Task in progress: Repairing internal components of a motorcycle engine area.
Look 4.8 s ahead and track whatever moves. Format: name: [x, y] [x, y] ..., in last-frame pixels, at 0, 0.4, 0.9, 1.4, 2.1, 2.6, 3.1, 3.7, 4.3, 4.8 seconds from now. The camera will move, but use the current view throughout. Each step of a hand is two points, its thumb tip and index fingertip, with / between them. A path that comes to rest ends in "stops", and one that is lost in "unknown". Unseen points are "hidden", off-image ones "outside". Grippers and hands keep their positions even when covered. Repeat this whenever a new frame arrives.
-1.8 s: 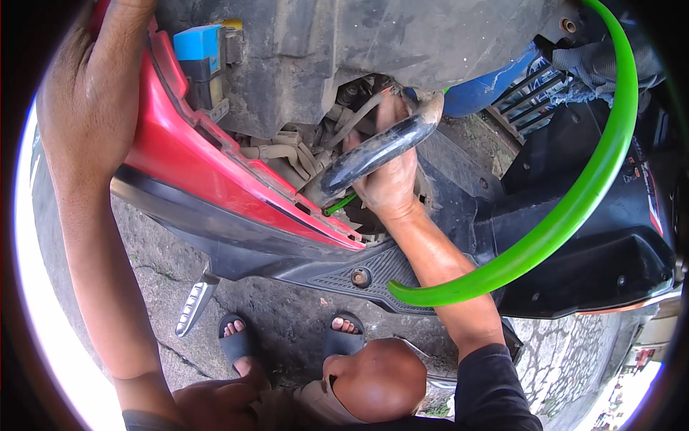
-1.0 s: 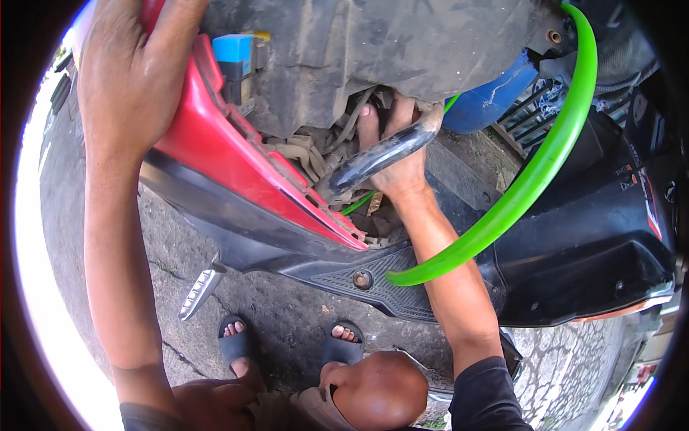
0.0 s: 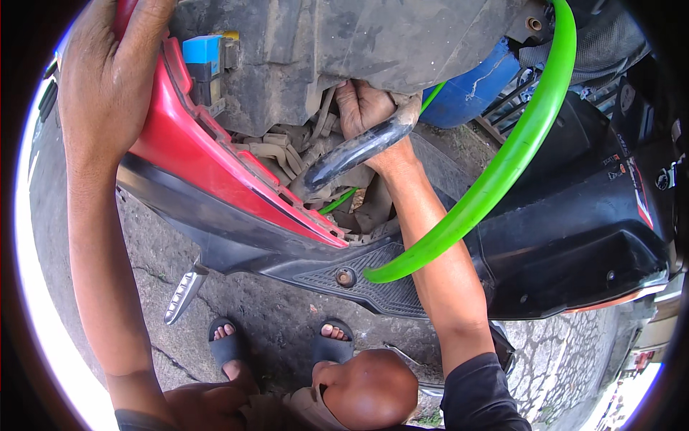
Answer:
left hand: [149, 1]/outside [86, 100]/[92, 54] [198, 264]/[193, 259] [201, 262]/[194, 247] [207, 270]/[196, 250] [209, 273]/[201, 260] [203, 271]/[196, 263] [203, 271]/[195, 260] [201, 279]/[193, 264] [201, 277]/[192, 266]
right hand: [342, 80]/[345, 74] [340, 80]/[335, 72] [331, 83]/[333, 67] [333, 75]/[333, 61] [324, 91]/[322, 75] [322, 117]/[319, 98] [332, 120]/[323, 94] [334, 121]/[328, 88] [329, 120]/[328, 105] [328, 121]/[325, 100]

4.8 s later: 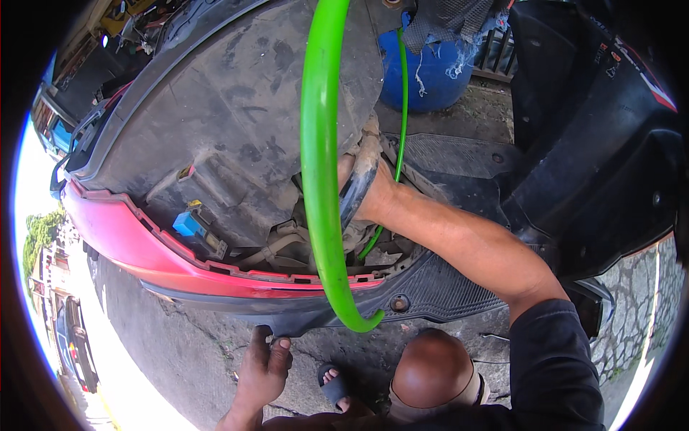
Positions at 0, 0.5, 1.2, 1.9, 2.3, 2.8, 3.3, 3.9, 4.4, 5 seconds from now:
left hand: [284, 341]/[277, 334] [283, 341]/[276, 334] [415, 193]/[368, 158] [397, 161]/[383, 144] [426, 170]/[414, 163] [369, 288]/[350, 248] [286, 344]/[288, 343] [292, 349]/[293, 349] [294, 346]/[294, 343] [295, 341]/[297, 341]
right hand: [325, 183]/[314, 166] [324, 187]/[311, 170] [347, 188]/[341, 165] [258, 245]/[249, 225] [234, 266]/[228, 249] [325, 173]/[325, 160] [312, 154]/[304, 141] [305, 162]/[295, 148] [309, 161]/[303, 151] [312, 167]/[310, 157]

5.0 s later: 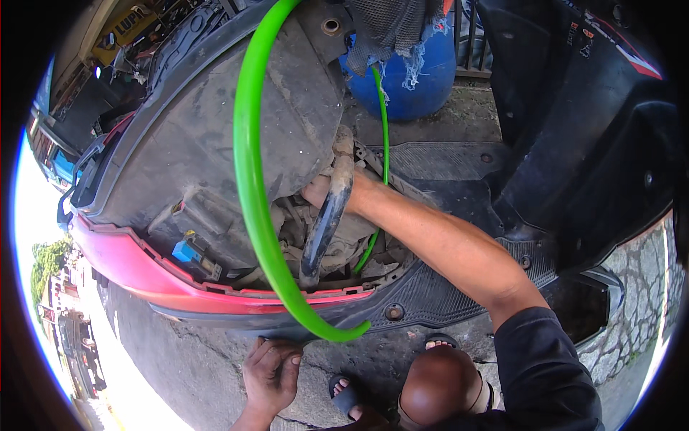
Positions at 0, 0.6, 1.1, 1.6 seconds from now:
green hose: [249, 172] [323, 112] hidden [213, 371]
left hand: [296, 355]/[297, 354] [275, 150]/[277, 177] unknown
right hand: [299, 192]/[298, 181] [429, 172]/[428, 153] [391, 208]/[387, 203] [538, 320]/[532, 311]

